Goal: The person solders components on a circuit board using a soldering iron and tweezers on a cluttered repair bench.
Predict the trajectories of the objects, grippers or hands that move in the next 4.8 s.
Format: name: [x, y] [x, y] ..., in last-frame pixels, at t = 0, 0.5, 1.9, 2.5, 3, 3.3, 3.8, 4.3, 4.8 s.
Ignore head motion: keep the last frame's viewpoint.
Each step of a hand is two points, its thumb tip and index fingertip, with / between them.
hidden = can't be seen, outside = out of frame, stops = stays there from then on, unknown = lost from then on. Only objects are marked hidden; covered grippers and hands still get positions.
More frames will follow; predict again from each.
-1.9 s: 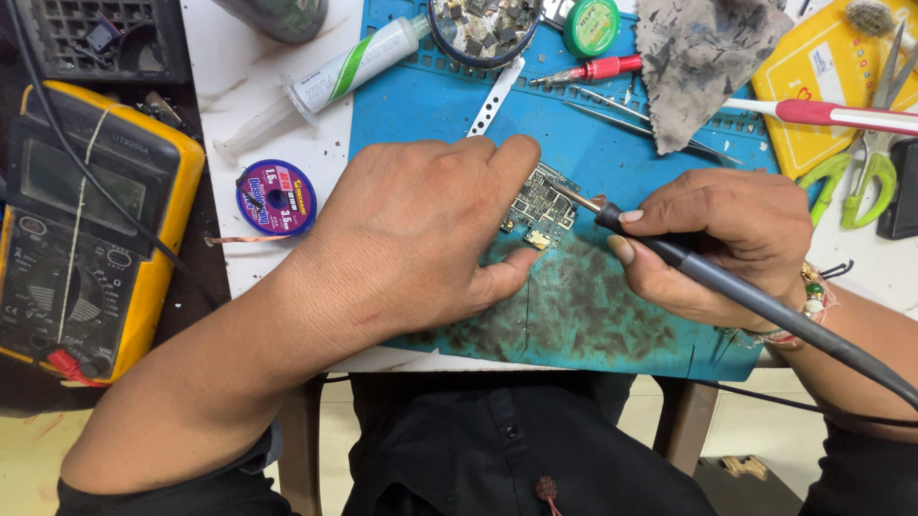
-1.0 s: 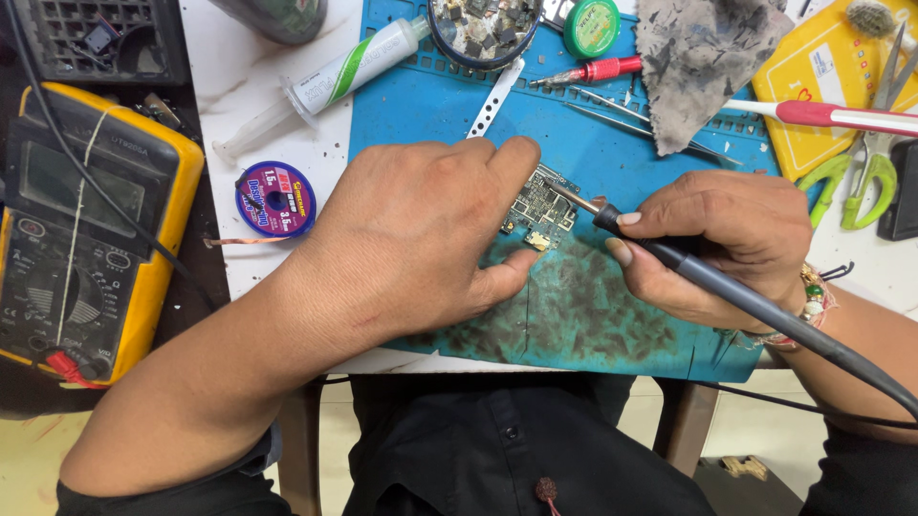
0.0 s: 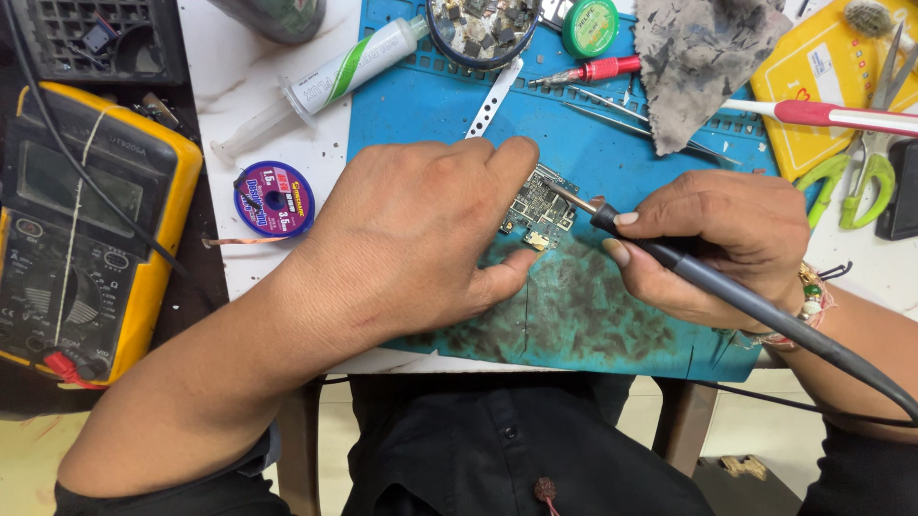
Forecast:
small circuit board: [539, 208] [539, 208] [538, 229] stops
left hand: [528, 264]/[500, 182] [528, 264]/[500, 183] [513, 267]/[493, 211] stops
right hand: [616, 244]/[632, 220] [618, 243]/[635, 221] [613, 256]/[625, 239] stops

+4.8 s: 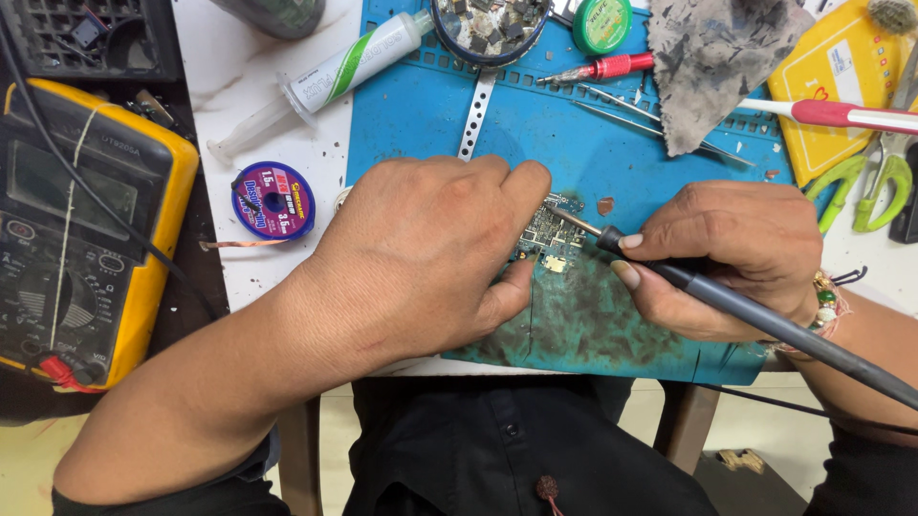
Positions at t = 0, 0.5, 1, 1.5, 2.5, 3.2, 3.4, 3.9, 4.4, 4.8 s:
small circuit board: [549, 232] [549, 232] [551, 233] [551, 231] [550, 232] [549, 224] [554, 214] [560, 205] stops
gray soldering iron: [723, 297] [727, 296] [726, 296] [726, 297] [745, 303] [759, 305] [769, 303] [764, 288] [743, 286] [759, 290]
left hand: [526, 271]/[501, 214] [527, 270]/[500, 214] [526, 269]/[501, 217] [528, 270]/[503, 214] [528, 267]/[500, 217] [534, 266]/[498, 210] [545, 264]/[494, 211] [545, 254]/[505, 199] [530, 265]/[500, 200] [543, 266]/[488, 217]
right hand: [625, 264]/[636, 245] [627, 261]/[641, 243] [625, 262]/[639, 243] [624, 263]/[637, 243] [644, 256]/[663, 241] [658, 252]/[680, 239] [664, 248]/[690, 233] [664, 233]/[680, 205] [650, 231]/[675, 202] [655, 240]/[677, 216]

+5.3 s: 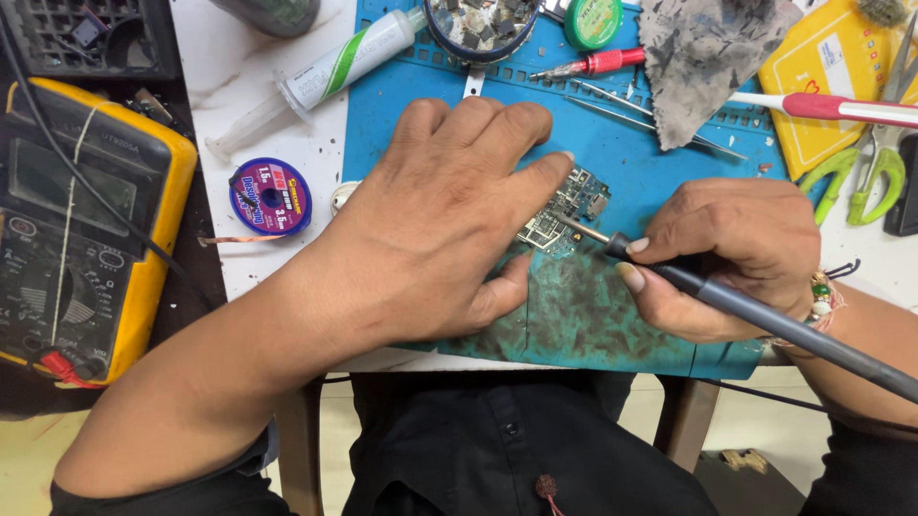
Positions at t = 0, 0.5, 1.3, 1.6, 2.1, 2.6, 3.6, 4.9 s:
gray soldering iron: [733, 300] [718, 294] [718, 290] [717, 291] [718, 293] [718, 292] [713, 292] [723, 295]
right hand: [628, 258]/[652, 246] [617, 259]/[632, 243] [614, 261]/[630, 242] [614, 261]/[629, 242] [615, 261]/[630, 243] [615, 261]/[630, 242] [615, 264]/[626, 244] [618, 260]/[637, 245]

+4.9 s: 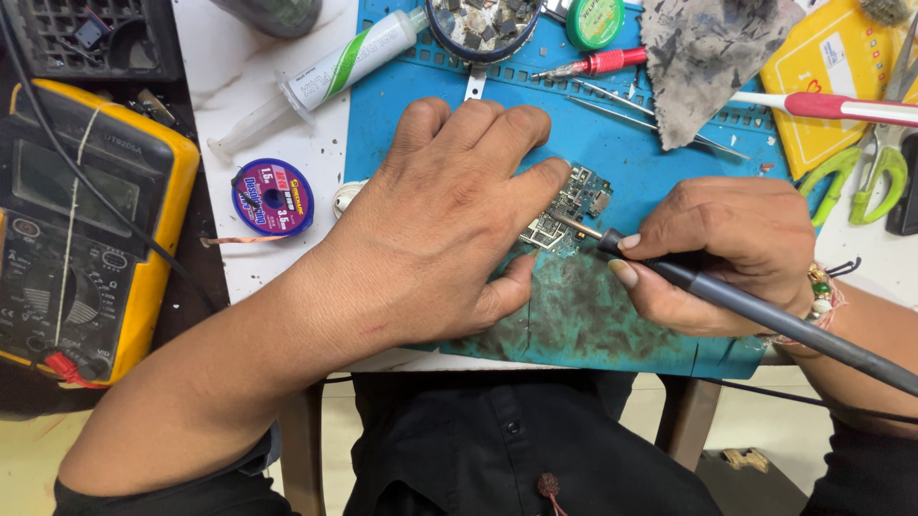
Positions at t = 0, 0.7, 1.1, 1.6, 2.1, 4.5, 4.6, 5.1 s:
small circuit board: [567, 209] [565, 209] [562, 208] [560, 217] hidden [557, 201] [549, 200] [549, 210]
gray soldering iron: [726, 295] [717, 293] [739, 297] [784, 261] [730, 295] hidden hidden hidden
left hand: [516, 270]/[548, 176] [516, 270]/[547, 176] [519, 274]/[545, 175] [532, 275]/[536, 181] [603, 271]/[620, 246] unknown
right hand: [620, 260]/[638, 246] [615, 265]/[629, 246] [631, 254]/[654, 241] [680, 202]/[703, 191] [636, 282]/[670, 203] [571, 276]/[603, 197] [572, 265]/[601, 197] [580, 247]/[612, 199]

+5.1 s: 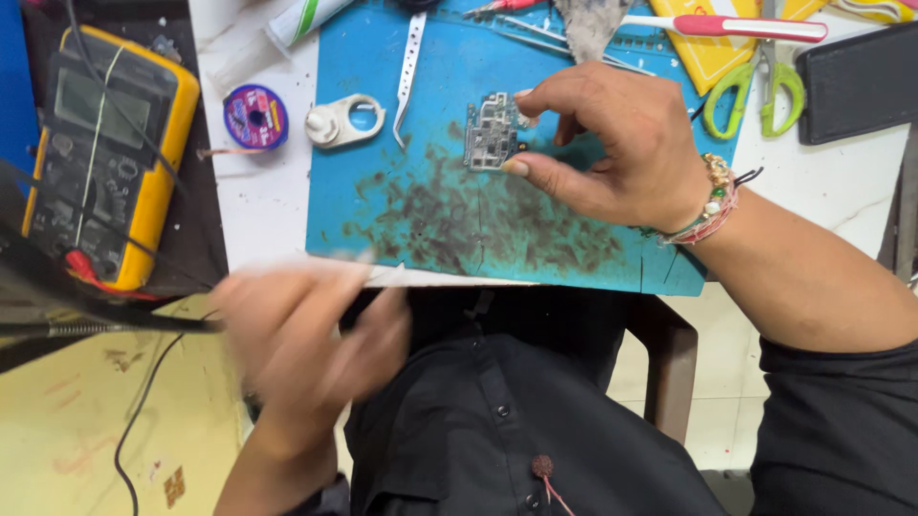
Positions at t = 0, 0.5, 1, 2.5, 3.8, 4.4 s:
curved metal tweezers with holes: [407, 72] [397, 102] [601, 146] [736, 91] [714, 91] [716, 91]
flux syringe with green and white label: [284, 33] [284, 33] [284, 33] [507, 33] [524, 50] [528, 56]
left hand: [388, 283]/[358, 260] [380, 156]/[363, 179] [476, 205]/[469, 215] [506, 58]/outside [476, 52]/[515, 14] [462, 66]/[512, 26]
right hand: [520, 159]/[535, 104] [520, 176]/[531, 123] [577, 153]/[564, 147] [688, 97]/[722, 51] [657, 88]/[688, 63] [645, 85]/[667, 65]

